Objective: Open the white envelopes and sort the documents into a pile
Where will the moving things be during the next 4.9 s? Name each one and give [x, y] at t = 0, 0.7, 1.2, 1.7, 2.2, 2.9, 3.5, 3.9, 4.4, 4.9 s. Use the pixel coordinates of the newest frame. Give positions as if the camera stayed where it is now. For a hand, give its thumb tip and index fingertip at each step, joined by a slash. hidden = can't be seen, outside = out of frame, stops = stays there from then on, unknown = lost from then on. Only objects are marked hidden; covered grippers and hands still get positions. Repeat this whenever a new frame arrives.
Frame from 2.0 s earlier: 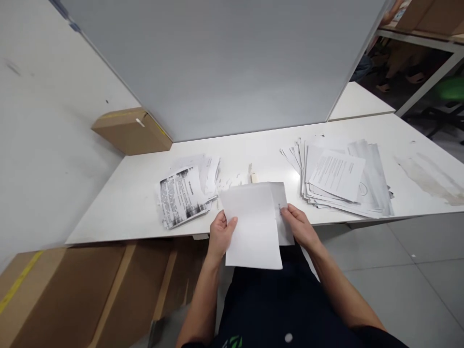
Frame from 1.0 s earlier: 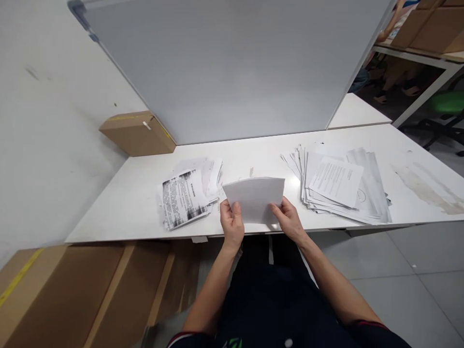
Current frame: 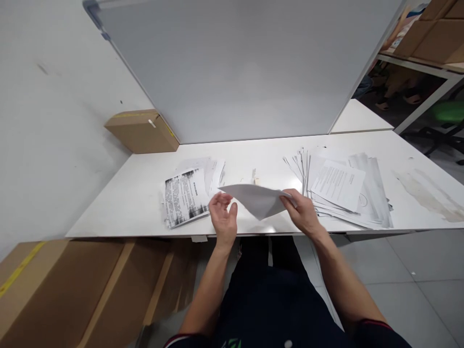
blank white sheets: [257, 199] [260, 208] [268, 212] [288, 230] [285, 222] [337, 186] stops
printed sheets with black smudges: [186, 196] [186, 196] [186, 196] [186, 196] [186, 196] [186, 196] [185, 194] [181, 190] [241, 198] [245, 209]
left hand: [235, 205]/[222, 194] [248, 213]/[252, 209] [245, 212]/[248, 213] [245, 201]/[247, 201] [248, 204]/[258, 193] [251, 206]/[255, 194] [207, 211]/[200, 202] [183, 206]/[187, 208] [221, 226]/[225, 219] [258, 245]/[264, 240]
right hand: [283, 198]/[277, 197] [290, 203]/[279, 206] [292, 209]/[295, 213] [298, 225]/[293, 225] [294, 218]/[291, 219] [346, 191]/[346, 194] [299, 206]/[299, 199] [276, 219]/[274, 213] [254, 212]/[251, 211] [262, 212]/[260, 219]

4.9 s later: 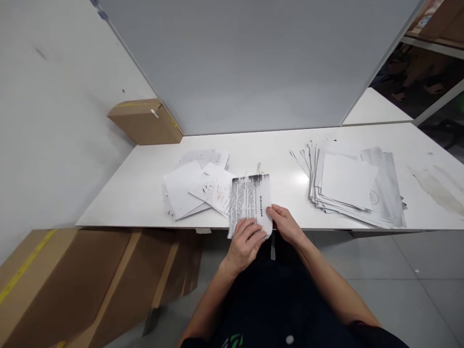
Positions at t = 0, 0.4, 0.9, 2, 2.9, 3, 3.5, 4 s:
printed sheets with black smudges: [250, 204] [266, 212] [270, 214] [255, 217] [292, 206] [293, 206] [281, 211] [276, 195]
left hand: [262, 240]/[268, 235] [241, 212]/[232, 201] [249, 212]/[246, 210] [236, 209]/[233, 203] [263, 223]/[262, 214] [260, 220]/[259, 208] [258, 207]/[258, 199] [257, 198]/[255, 191]
right hand: [267, 208]/[264, 214] [283, 212]/[286, 221] [287, 212]/[304, 221] [327, 201]/[324, 207] [307, 207]/[301, 198] [310, 206]/[305, 196] [295, 199]/[293, 194] [288, 193]/[288, 189]

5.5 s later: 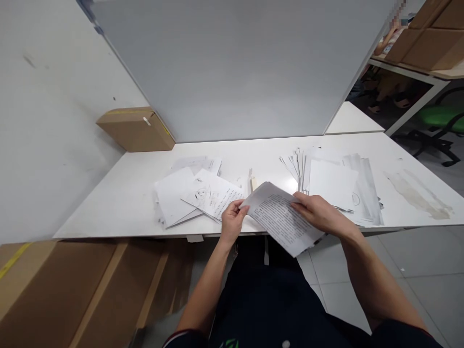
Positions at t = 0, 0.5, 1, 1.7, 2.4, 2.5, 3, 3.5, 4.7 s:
printed sheets with black smudges: [283, 217] [283, 204] [274, 203] [271, 203] [287, 226] [290, 228] [285, 222] [283, 217] [332, 186]
left hand: [248, 207]/[247, 202] [254, 203]/[247, 189] [248, 206]/[249, 203] [252, 207]/[251, 202] [254, 210]/[256, 213] [251, 208]/[252, 213] [248, 200]/[251, 191] [247, 204]/[255, 193] [213, 215]/[209, 213]
right hand: [295, 205]/[299, 210] [304, 198]/[298, 202] [303, 202]/[304, 196] [300, 201]/[303, 208] [289, 209]/[298, 215] [294, 210]/[300, 216] [294, 213]/[293, 216] [290, 210]/[290, 213] [228, 190]/[227, 183]

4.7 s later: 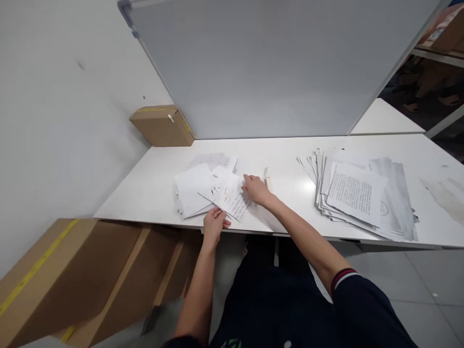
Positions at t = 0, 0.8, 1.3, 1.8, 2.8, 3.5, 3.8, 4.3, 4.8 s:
handwritten sheets with a drawing: [228, 193] [240, 223] [276, 215] [279, 218] [276, 202] [271, 204] [271, 205] [273, 205] [276, 196]
left hand: [227, 211]/[223, 208] [227, 217]/[220, 210] [242, 209]/[243, 210] [241, 211]/[242, 209] [250, 210]/[250, 207] [241, 209]/[234, 210] [246, 211]/[240, 197] [250, 214]/[251, 211] [241, 198]/[242, 195]
right hand: [242, 187]/[242, 180] [257, 205]/[263, 211] [287, 204]/[285, 207] [291, 206]/[289, 210] [303, 206]/[300, 207] [296, 206]/[295, 206] [295, 207]/[293, 206] [295, 206]/[296, 211] [298, 207]/[298, 214]

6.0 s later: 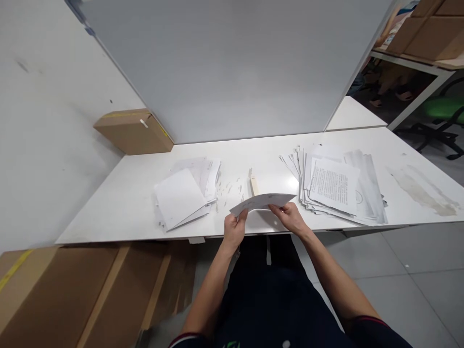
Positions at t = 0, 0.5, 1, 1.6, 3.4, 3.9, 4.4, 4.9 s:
handwritten sheets with a drawing: [262, 201] [260, 203] [288, 236] [283, 224] [333, 185] stops
white sheets with a printed box outline: [179, 196] [179, 196] [179, 196] [179, 196] [178, 197] [177, 194] [227, 188] [245, 199]
left hand: [247, 210]/[249, 203] [255, 216]/[258, 211] [249, 203]/[253, 195] [248, 203]/[256, 192] unknown
right hand: [270, 206]/[265, 207] [279, 208]/[278, 211] [300, 233]/[292, 234] [293, 221]/[289, 225] [198, 212]/[196, 206] [198, 205]/[196, 208] [251, 191]/[249, 198] [290, 209]/[291, 201]

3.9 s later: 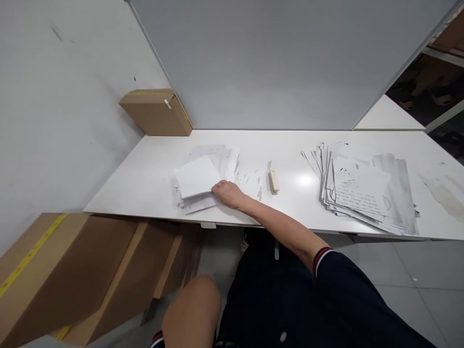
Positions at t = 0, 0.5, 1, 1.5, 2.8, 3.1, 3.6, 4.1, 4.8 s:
white sheets with a printed box outline: [198, 178] [252, 177] [273, 189] [288, 192] [288, 209] [289, 189] [284, 190] [284, 187] [283, 196]
right hand: [217, 191]/[215, 194] [275, 183]/[272, 190] [316, 206]/[317, 199] [311, 203]/[314, 200] [312, 204]/[305, 208] [308, 200]/[304, 197] [300, 196]/[295, 189] [306, 193]/[301, 193] [317, 193]/[317, 199]

